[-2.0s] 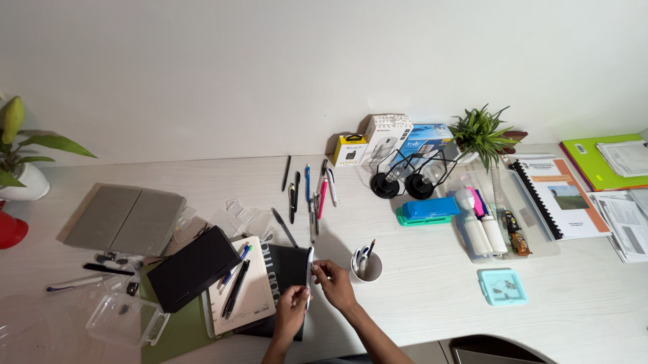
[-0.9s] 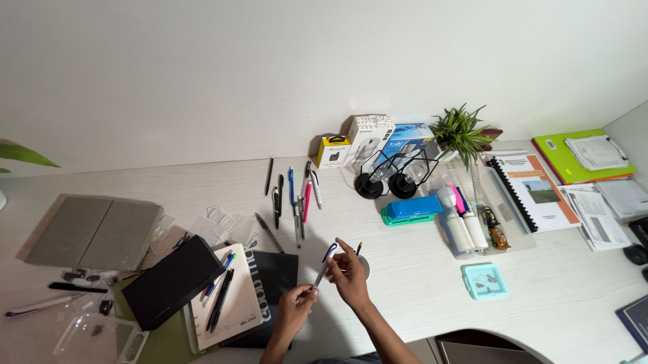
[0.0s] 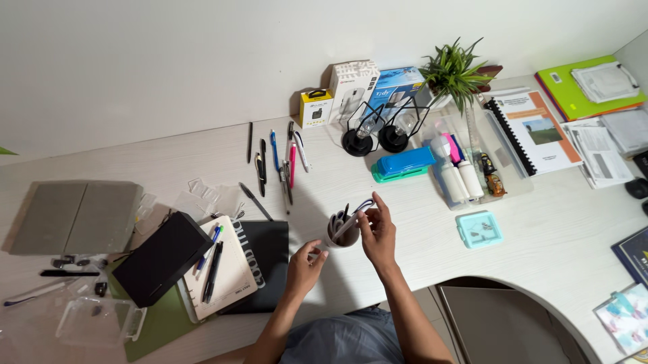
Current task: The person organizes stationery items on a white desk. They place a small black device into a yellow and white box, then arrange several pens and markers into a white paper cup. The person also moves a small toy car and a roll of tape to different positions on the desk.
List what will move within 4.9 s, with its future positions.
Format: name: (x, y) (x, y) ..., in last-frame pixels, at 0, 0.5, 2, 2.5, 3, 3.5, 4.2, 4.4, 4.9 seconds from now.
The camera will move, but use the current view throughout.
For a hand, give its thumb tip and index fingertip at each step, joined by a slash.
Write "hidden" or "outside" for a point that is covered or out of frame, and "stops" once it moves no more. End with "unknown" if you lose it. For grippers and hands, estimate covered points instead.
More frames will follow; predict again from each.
white pen with blue clip: (350, 220) (338, 228) (336, 228) (336, 225) hidden hidden hidden hidden hidden
left hand: (327, 252)/(320, 241) (333, 247)/(321, 231) (333, 241)/(328, 229) (333, 241)/(328, 227) (324, 247)/(320, 237) (304, 234)/(298, 228) (307, 206)/(301, 200) (308, 195)/(302, 189) (312, 186)/(305, 179)
right hand: (359, 214)/(373, 192) (347, 233)/(347, 211) (342, 234)/(345, 224) (339, 235)/(341, 229) (337, 232)/(340, 229) (306, 248)/(307, 243) (318, 209)/(317, 202) (337, 179)/(335, 175) (323, 179)/(325, 177)

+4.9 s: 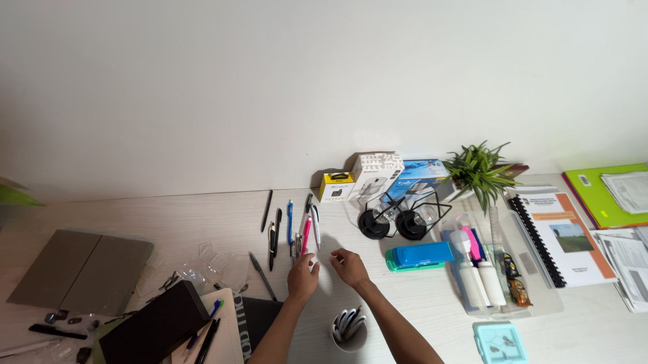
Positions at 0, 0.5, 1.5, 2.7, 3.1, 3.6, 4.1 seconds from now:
white pen with dark clip: (316, 225) (316, 225) (314, 242) (317, 278) (320, 308) (329, 325) (336, 326)
left hand: (319, 263)/(313, 254) (318, 262)/(312, 254) (315, 256)/(311, 256) (314, 289)/(313, 287) (317, 317)/(319, 311) (323, 328)/(331, 325) (330, 341)/(331, 328)
right hand: (331, 258)/(334, 254) (324, 252)/(330, 247) (317, 263)/(324, 264) (335, 269)/(335, 264) (336, 296)/(338, 285) (342, 307)/(343, 291) (349, 311)/(349, 297)

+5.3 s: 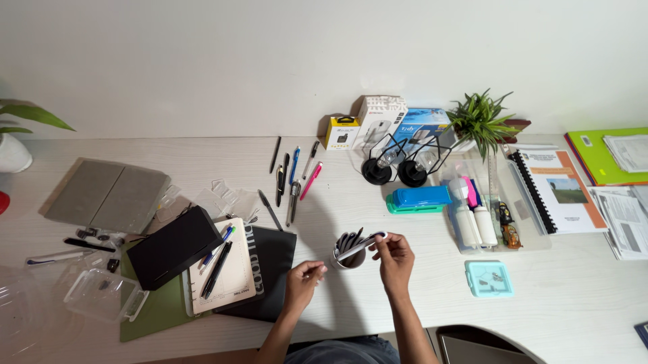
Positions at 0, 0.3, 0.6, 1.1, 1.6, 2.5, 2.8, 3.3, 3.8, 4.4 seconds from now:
white pen with dark clip: (361, 246) (367, 237) (359, 242) (350, 245) (347, 243) hidden hidden hidden hidden hidden
thick black pen: (218, 270) (218, 270) (218, 270) (218, 270) (218, 270) (218, 270) (218, 270) (218, 270) (231, 258) (239, 265)
left hand: (325, 268)/(325, 265) (332, 255)/(326, 244) (335, 248)/(331, 241) (339, 248)/(336, 241) (340, 249)/(338, 242) (319, 261)/(316, 254) (285, 261)/(282, 259) (237, 269)/(226, 264) (234, 272)/(226, 268) (239, 277)/(236, 271)
right hand: (378, 237)/(379, 237) (381, 233)/(384, 231) (365, 238)/(369, 235) (351, 245)/(356, 241) (349, 244)/(355, 239) (343, 254)/(350, 246) (336, 263)/(344, 255) (272, 268)/(274, 264) (253, 282)/(255, 275) (265, 285)/(268, 279)

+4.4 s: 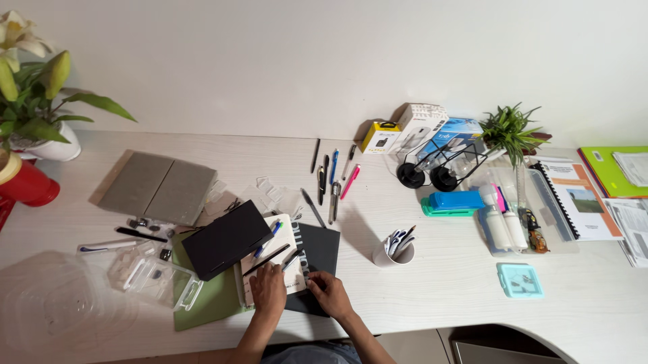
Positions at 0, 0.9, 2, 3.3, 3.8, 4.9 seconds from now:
thick black pen: (289, 261) (335, 270) (373, 263) (412, 240) (400, 242) (397, 246)
left hand: (282, 274)/(278, 269) (324, 285)/(320, 281) (347, 279)/(349, 286) (383, 267)/(374, 252) (381, 264)/(374, 246) (380, 264)/(373, 246)
right hand: (309, 283)/(310, 277) (337, 270)/(338, 274) (373, 261)/(379, 241) (403, 245)/(408, 230) (390, 252)/(392, 239) (387, 253)/(389, 240)

